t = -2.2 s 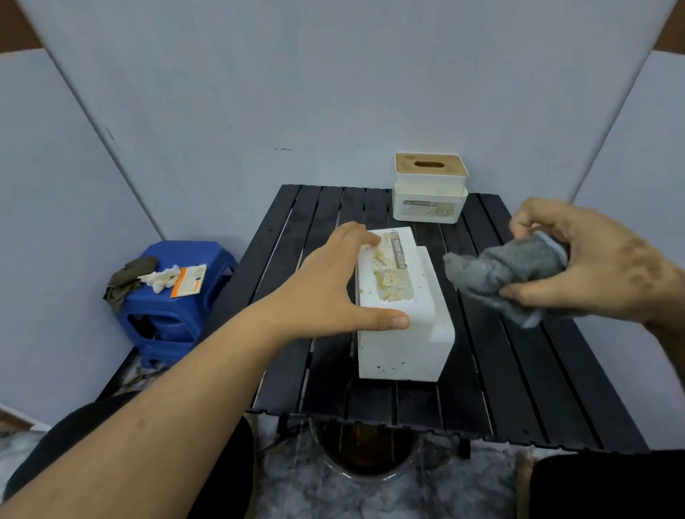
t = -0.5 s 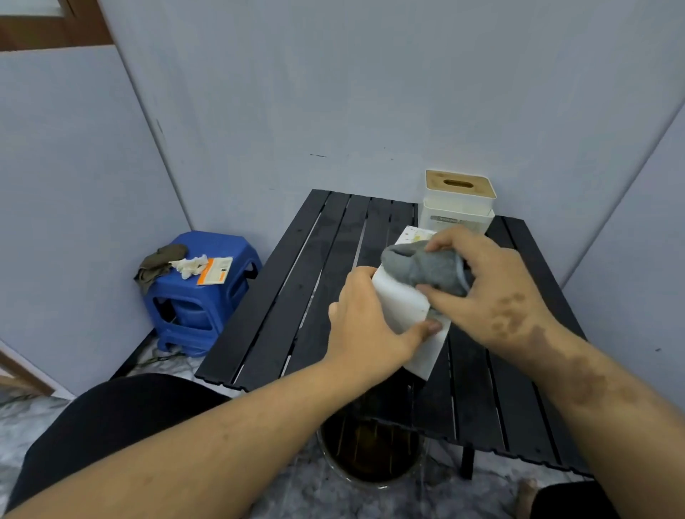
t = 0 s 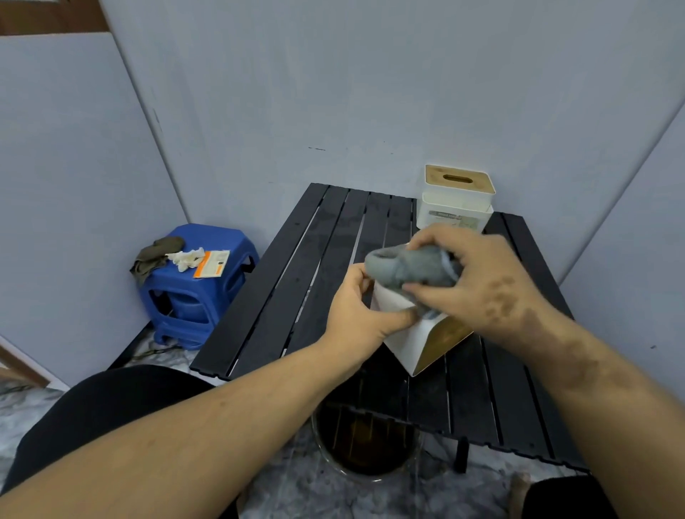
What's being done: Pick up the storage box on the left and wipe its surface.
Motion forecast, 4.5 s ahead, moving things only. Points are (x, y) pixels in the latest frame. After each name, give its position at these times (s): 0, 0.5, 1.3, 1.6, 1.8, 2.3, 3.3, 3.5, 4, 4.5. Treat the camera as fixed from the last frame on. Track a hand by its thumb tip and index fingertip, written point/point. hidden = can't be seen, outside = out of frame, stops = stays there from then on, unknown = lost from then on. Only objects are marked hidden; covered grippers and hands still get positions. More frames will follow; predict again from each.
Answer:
white tissue storage box with wooden lid: (426, 309) (434, 307) (441, 314) (444, 311) (439, 315) (446, 318) (459, 318) (457, 318) (460, 318) (478, 325)
grey cleaning cloth: (412, 269) (443, 238) (407, 267) (402, 263) (423, 267) (443, 240) (526, 258) (524, 263) (513, 245) (573, 269)
left hand: (425, 314)/(388, 271) (429, 316)/(393, 275) (434, 323)/(402, 275) (431, 319)/(401, 275) (436, 321)/(401, 279) (440, 323)/(405, 281) (428, 334)/(403, 288) (433, 333)/(403, 286) (447, 334)/(409, 289) (438, 366)/(441, 256)
right hand: (404, 291)/(406, 256) (435, 253)/(444, 222) (410, 287)/(403, 253) (408, 285)/(401, 250) (419, 289)/(422, 253) (435, 256)/(448, 228) (518, 250)/(531, 245) (502, 273)/(532, 250) (494, 256)/(518, 230) (555, 274)/(579, 255)

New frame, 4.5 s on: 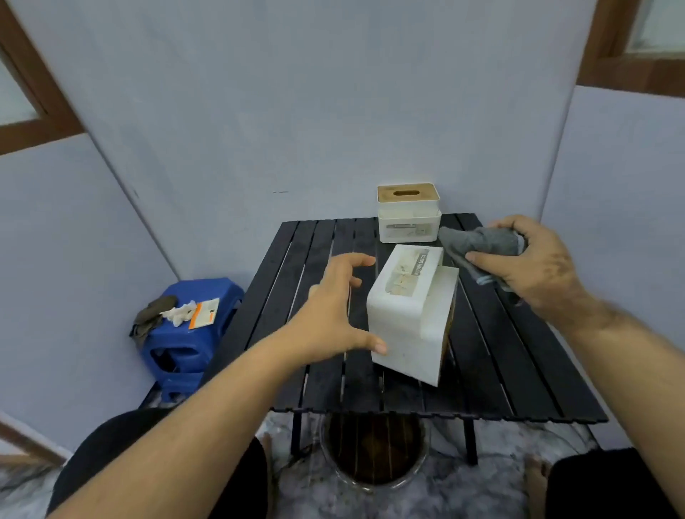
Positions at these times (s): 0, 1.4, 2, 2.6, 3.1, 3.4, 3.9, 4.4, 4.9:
white tissue storage box with wooden lid: (413, 310) (410, 279) (383, 280) (380, 276) (383, 282) (387, 278) (383, 279) (380, 277) (392, 272)
grey cleaning cloth: (482, 249) (432, 263) (382, 258) (406, 233) (380, 242) (402, 235) (385, 270) (405, 263) (447, 236)
left hand: (389, 351)/(373, 261) (396, 306)/(386, 255) (385, 306)/(362, 264) (396, 311)/(331, 247) (400, 320)/(340, 250) (398, 321)/(347, 252) (380, 309)/(354, 260) (382, 305)/(358, 259) (390, 319)/(367, 265)
right hand: (468, 256)/(485, 237) (423, 278)/(426, 247) (378, 273)/(375, 242) (392, 245)/(401, 220) (370, 259)/(379, 231) (388, 248)/(399, 224) (380, 293)/(380, 260) (396, 281)/(400, 249) (432, 242)/(444, 224)

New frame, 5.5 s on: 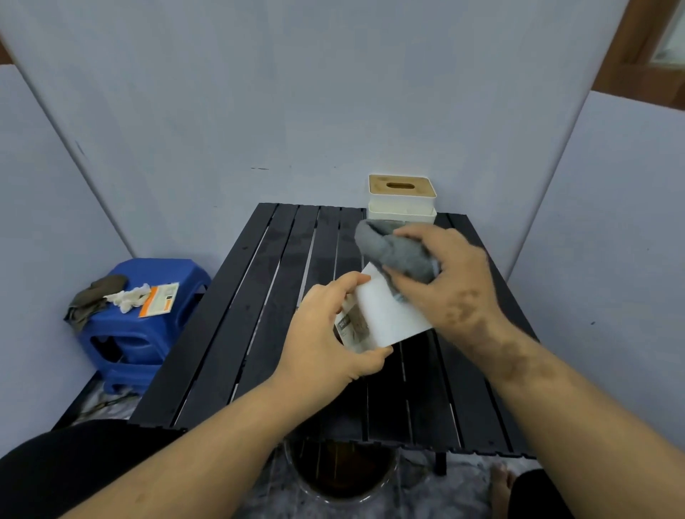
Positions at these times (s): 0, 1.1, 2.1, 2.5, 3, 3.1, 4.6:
white tissue storage box with wooden lid: (391, 302) (407, 290) (387, 308) (387, 304) (371, 308) (360, 310) (363, 310)
grey cleaning cloth: (396, 249) (474, 255) (474, 291) (469, 289) (447, 272) (396, 281) (409, 294)
left hand: (389, 355)/(371, 279) (379, 341)/(368, 276) (419, 324)/(419, 238) (375, 332)/(353, 238) (360, 347)/(325, 254) (364, 347)/(329, 254) (372, 357)/(331, 266)
right hand: (387, 270)/(393, 234) (453, 267)/(472, 243) (458, 288)/(472, 273) (448, 299)/(467, 274) (427, 277)/(443, 256) (381, 302)/(392, 267) (396, 316)/(403, 276)

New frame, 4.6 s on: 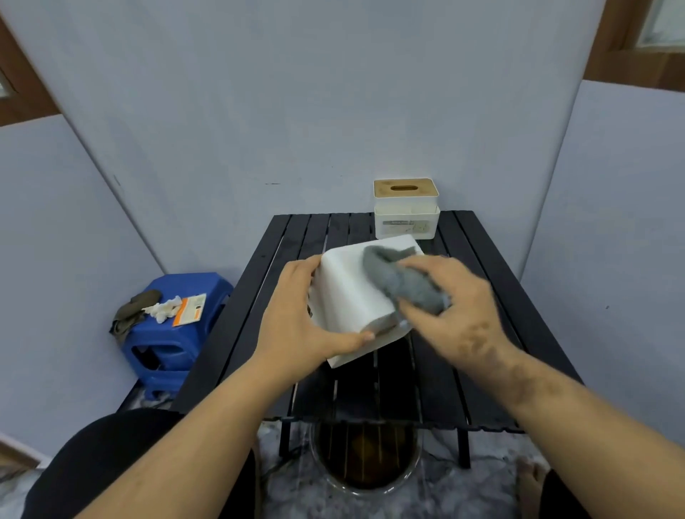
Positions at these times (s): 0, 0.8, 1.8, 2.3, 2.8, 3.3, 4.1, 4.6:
white tissue storage box with wooden lid: (364, 297) (372, 292) (360, 311) (365, 293) (369, 303) (365, 303) (383, 308) (366, 305)
grey cleaning cloth: (404, 280) (400, 274) (435, 284) (456, 281) (453, 273) (411, 267) (416, 244) (395, 267)
left hand: (373, 337)/(334, 261) (396, 323)/(339, 243) (381, 314)/(365, 236) (384, 300)/(375, 232) (351, 343)/(320, 263) (375, 339)/(334, 266) (394, 365)/(351, 273) (380, 350)/(339, 272)
right hand: (393, 301)/(397, 265) (385, 291)/(394, 261) (420, 285)/(426, 274) (441, 271)/(452, 262) (434, 277)/(448, 261) (397, 276)/(405, 261) (399, 255)/(409, 239) (377, 284)/(390, 255)

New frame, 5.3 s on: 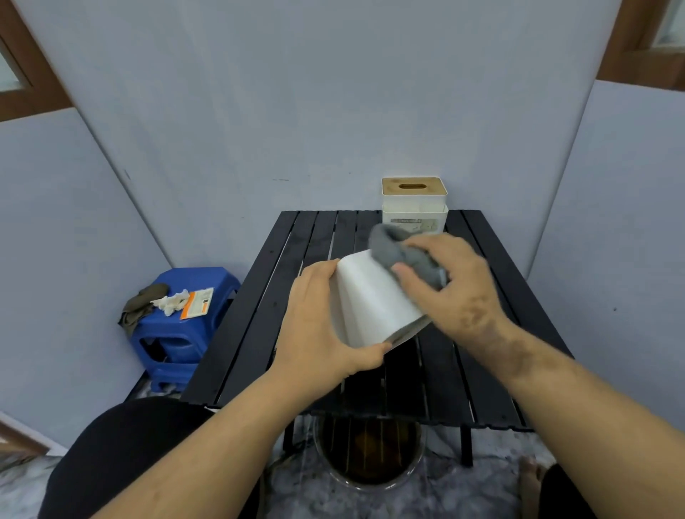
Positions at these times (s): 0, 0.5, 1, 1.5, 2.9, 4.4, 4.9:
white tissue storage box with wooden lid: (380, 301) (398, 298) (373, 302) (376, 298) (358, 283) (355, 294) (366, 298)
grey cleaning cloth: (406, 256) (448, 246) (394, 279) (366, 292) (452, 275) (395, 274) (433, 261)
left hand: (392, 346)/(351, 267) (395, 354)/(360, 271) (380, 327)/(334, 261) (372, 339)/(334, 274) (326, 338)/(295, 253) (333, 349)/(308, 266) (336, 353)/(312, 271)
right hand: (396, 266)/(401, 249) (436, 250)/(445, 234) (386, 299)/(388, 267) (360, 319)/(359, 289) (433, 273)/(441, 254) (385, 304)/(387, 267) (419, 278)/(426, 245)

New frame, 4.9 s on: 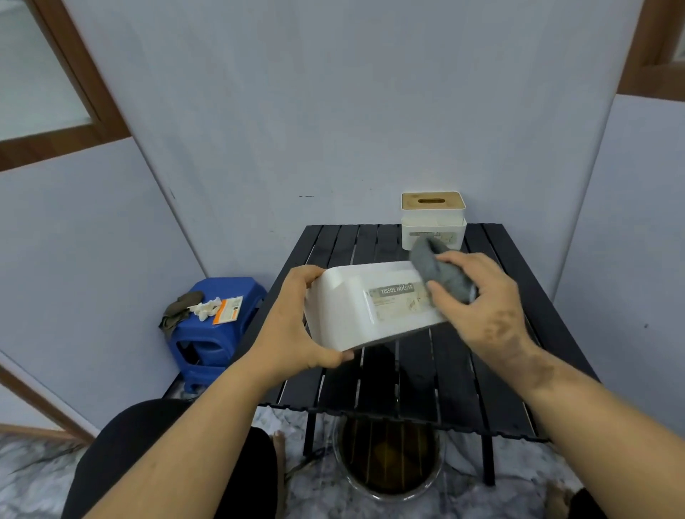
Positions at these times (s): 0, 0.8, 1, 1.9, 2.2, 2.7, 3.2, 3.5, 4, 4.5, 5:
white tissue storage box with wooden lid: (379, 304) (399, 298) (403, 304) (370, 283) (368, 275) (360, 276) (403, 307) (406, 313) (389, 304) (379, 299) (378, 306)
grey cleaning cloth: (441, 270) (432, 238) (429, 240) (391, 276) (353, 307) (424, 265) (444, 240) (421, 239) (427, 241) (466, 301) (456, 315)
left hand: (350, 354)/(329, 278) (378, 303)/(350, 293) (383, 306)/(364, 309) (347, 292)/(346, 298) (338, 286)/(345, 297) (341, 284)/(340, 293) (389, 314)/(355, 307) (394, 321)/(359, 302) (397, 332)/(348, 279) (351, 352)/(335, 268) (359, 367)/(336, 283)
right hand: (428, 286)/(435, 255) (424, 263)/(430, 231) (419, 264)/(420, 233) (404, 301)/(386, 274) (378, 341)/(353, 316) (430, 289)/(419, 262) (447, 259)/(442, 231) (428, 264)/(418, 237) (431, 265)/(421, 235) (446, 286)/(439, 264) (432, 327)/(436, 281)

